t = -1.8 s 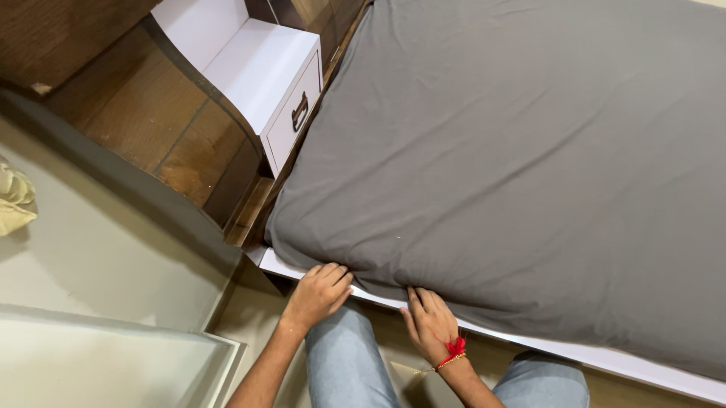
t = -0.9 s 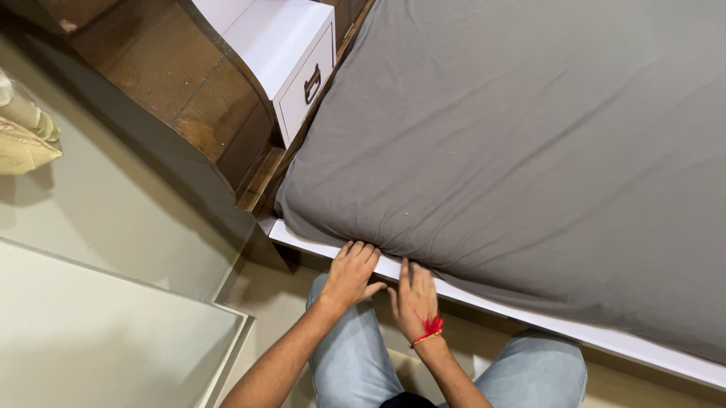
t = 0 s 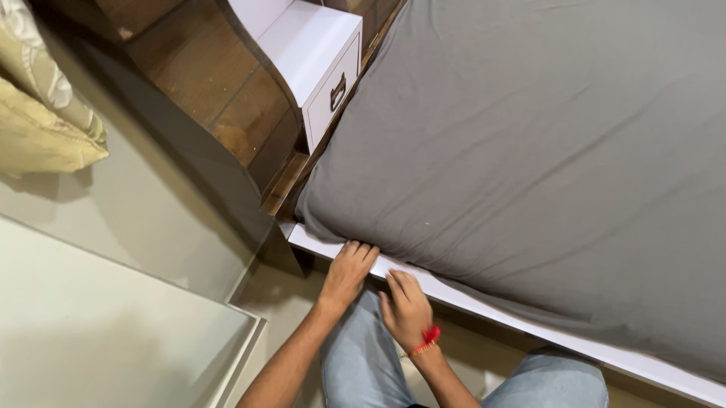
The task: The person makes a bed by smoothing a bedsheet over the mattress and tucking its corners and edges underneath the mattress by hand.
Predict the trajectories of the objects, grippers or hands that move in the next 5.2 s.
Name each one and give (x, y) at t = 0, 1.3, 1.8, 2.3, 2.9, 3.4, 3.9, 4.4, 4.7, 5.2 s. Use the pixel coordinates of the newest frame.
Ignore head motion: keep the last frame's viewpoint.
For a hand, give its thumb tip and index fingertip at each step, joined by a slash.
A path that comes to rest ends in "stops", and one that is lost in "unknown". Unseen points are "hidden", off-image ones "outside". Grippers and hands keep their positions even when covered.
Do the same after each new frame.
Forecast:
grey bedsheet: (539, 159) (528, 172) (539, 163) (559, 175) (596, 178) (592, 179) (594, 189) (595, 196) (587, 199) (589, 191)
left hand: (361, 266)/(372, 247) (336, 265)/(337, 231) (336, 268)/(336, 231) (399, 310)/(405, 272) (443, 314)/(450, 284) (440, 305)/(456, 278) (452, 313)/(468, 290) (457, 326)/(476, 312) (477, 345)/(498, 320) (493, 341)/(509, 325)
right hand: (385, 292)/(393, 271) (339, 267)/(348, 236) (337, 277)/(343, 236) (394, 308)/(414, 273) (453, 319)/(469, 295) (450, 318)/(475, 286) (465, 322)/(482, 293) (504, 343)/(517, 325) (495, 351)/(522, 325) (519, 357)/(540, 332)

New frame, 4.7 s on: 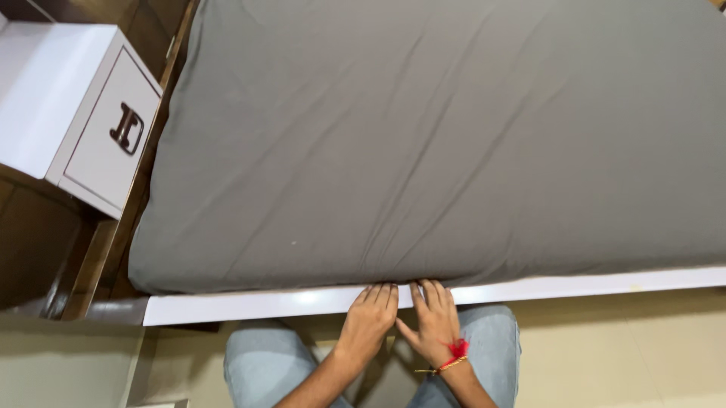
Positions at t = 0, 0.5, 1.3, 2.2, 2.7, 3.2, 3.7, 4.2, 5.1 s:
grey bedsheet: (431, 142) (431, 133) (421, 134) (432, 141) (482, 143) (522, 153) (513, 156) (512, 158) (514, 145)
left hand: (381, 315)/(391, 284) (394, 305)/(402, 284) (415, 295)/(425, 274) (472, 304)/(489, 280) (514, 317)/(529, 304) (581, 330)/(590, 323) (576, 338)/(597, 317) (581, 337)/(599, 309) (623, 343)/(652, 325)
right hand: (398, 314)/(414, 279) (422, 309)/(432, 279) (450, 298)/(458, 268) (512, 304)/(507, 276) (586, 311)/(596, 294) (643, 316)/(644, 309) (653, 331)/(641, 312) (638, 340)/(631, 310) (700, 307)/(700, 301)

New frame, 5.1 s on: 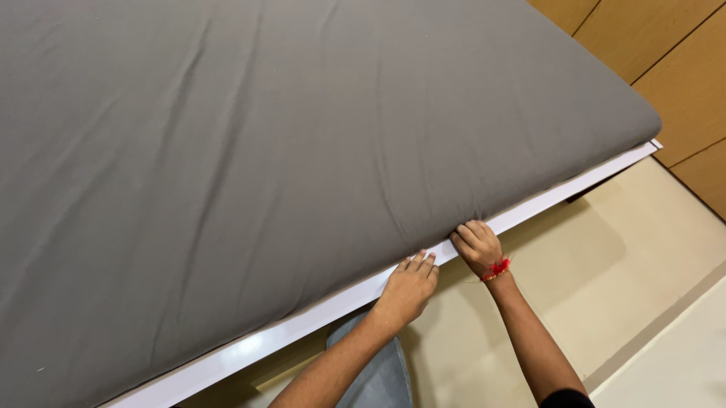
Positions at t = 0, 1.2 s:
grey bedsheet: (278, 142) (296, 131)
right hand: (456, 237)/(454, 233) (480, 266)/(477, 239)

